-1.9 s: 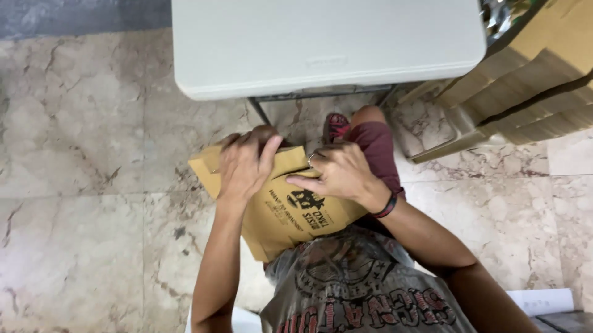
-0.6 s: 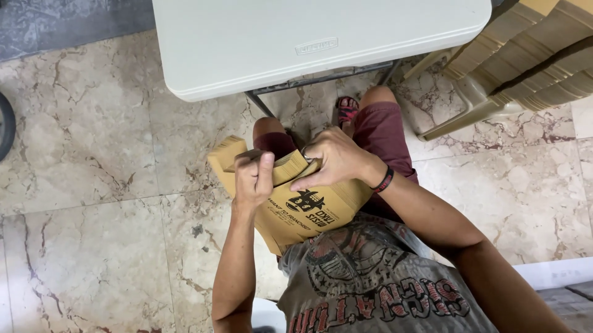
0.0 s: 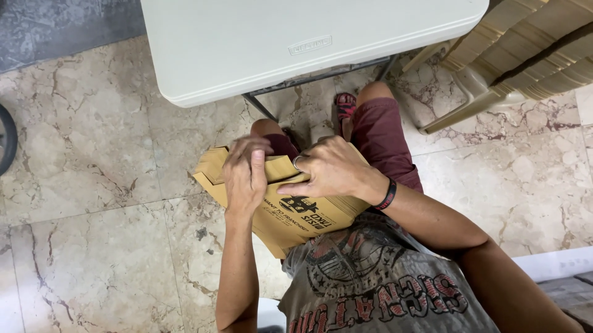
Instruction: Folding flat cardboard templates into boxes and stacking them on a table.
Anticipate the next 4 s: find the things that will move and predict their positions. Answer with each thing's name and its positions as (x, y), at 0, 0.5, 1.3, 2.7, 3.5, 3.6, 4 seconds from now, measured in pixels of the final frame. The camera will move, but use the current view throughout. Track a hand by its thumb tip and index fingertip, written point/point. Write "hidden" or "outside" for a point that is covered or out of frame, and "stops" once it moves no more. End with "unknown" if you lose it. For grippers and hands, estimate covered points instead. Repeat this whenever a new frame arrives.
stack of flat brown printed cardboard templates: (285, 200) (286, 199) (283, 200) (291, 221) (292, 210) stops
left hand: (254, 148)/(266, 161) (255, 184)/(268, 176) (255, 163)/(256, 189) (208, 202)/(236, 220) (209, 200)/(228, 219) stops
right hand: (282, 196)/(314, 178) (283, 195)/(315, 177) (285, 201)/(314, 177) (351, 213)/(339, 209) (341, 188)/(325, 189) (343, 195)/(321, 190) (345, 213)/(327, 191)

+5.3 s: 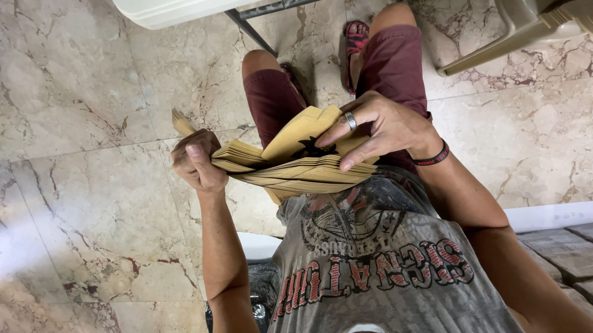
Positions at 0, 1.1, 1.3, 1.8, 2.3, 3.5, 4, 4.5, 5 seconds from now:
stack of flat brown printed cardboard templates: (283, 163) (281, 161) (280, 160) (284, 158) (295, 139) (298, 143) (296, 146) (293, 143) (289, 144)
left hand: (190, 146)/(215, 169) (191, 144)/(215, 167) (189, 145)/(216, 169) (193, 143)/(218, 165) (198, 81)/(219, 131) (196, 113)/(223, 145) (197, 113)/(225, 147) (202, 110)/(213, 148) (196, 113)/(206, 151)
right hand: (341, 172)/(322, 146) (339, 150)/(318, 146) (338, 182)/(315, 150) (337, 164)/(319, 142) (341, 98)/(335, 81) (349, 159)/(329, 120) (344, 137)/(344, 128) (350, 117)/(316, 108) (333, 165)/(312, 111)

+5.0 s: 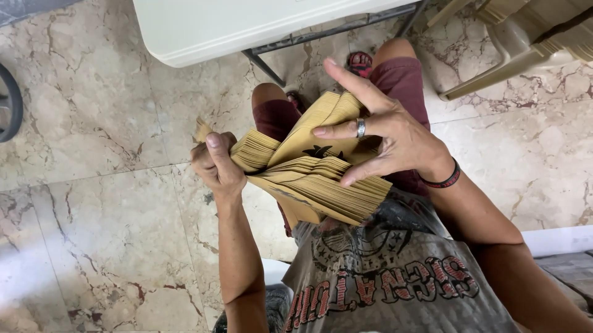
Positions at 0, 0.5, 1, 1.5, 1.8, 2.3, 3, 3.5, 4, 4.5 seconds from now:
right hand: (339, 184)/(319, 134) (343, 184)/(319, 136) (330, 145)/(319, 126) (342, 196)/(311, 134) (335, 192)/(313, 136) (338, 193)/(314, 140) (333, 141)/(304, 144) (327, 203)/(304, 147) (335, 200)/(306, 149) (335, 195)/(307, 148)

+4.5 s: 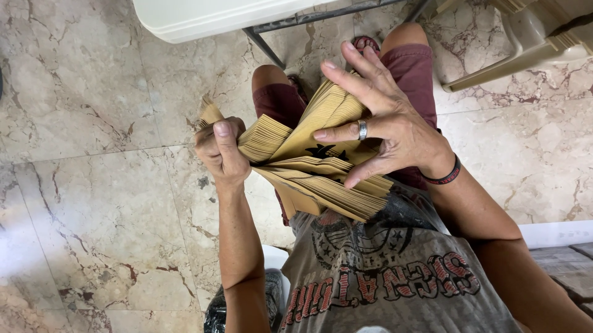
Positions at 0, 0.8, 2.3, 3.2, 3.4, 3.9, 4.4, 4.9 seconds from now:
right hand: (342, 189)/(315, 138) (343, 205)/(309, 130) (339, 179)/(310, 133) (333, 183)/(312, 135) (333, 182)/(312, 135) (328, 166)/(315, 131) (337, 200)/(305, 138) (328, 191)/(306, 139)

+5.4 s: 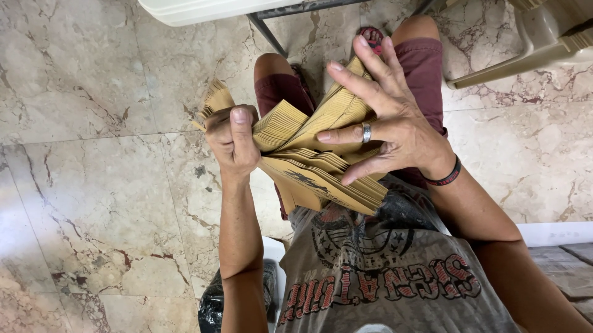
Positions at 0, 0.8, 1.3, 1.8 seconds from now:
stack of flat brown printed cardboard templates: (302, 150) (337, 129) (331, 127) (329, 125)
left hand: (241, 110)/(237, 148) (317, 38)/(298, 73) (362, 48)/(332, 76) (362, 45)/(337, 65)
right hand: (339, 183)/(319, 136) (407, 95)/(448, 43) outside outside

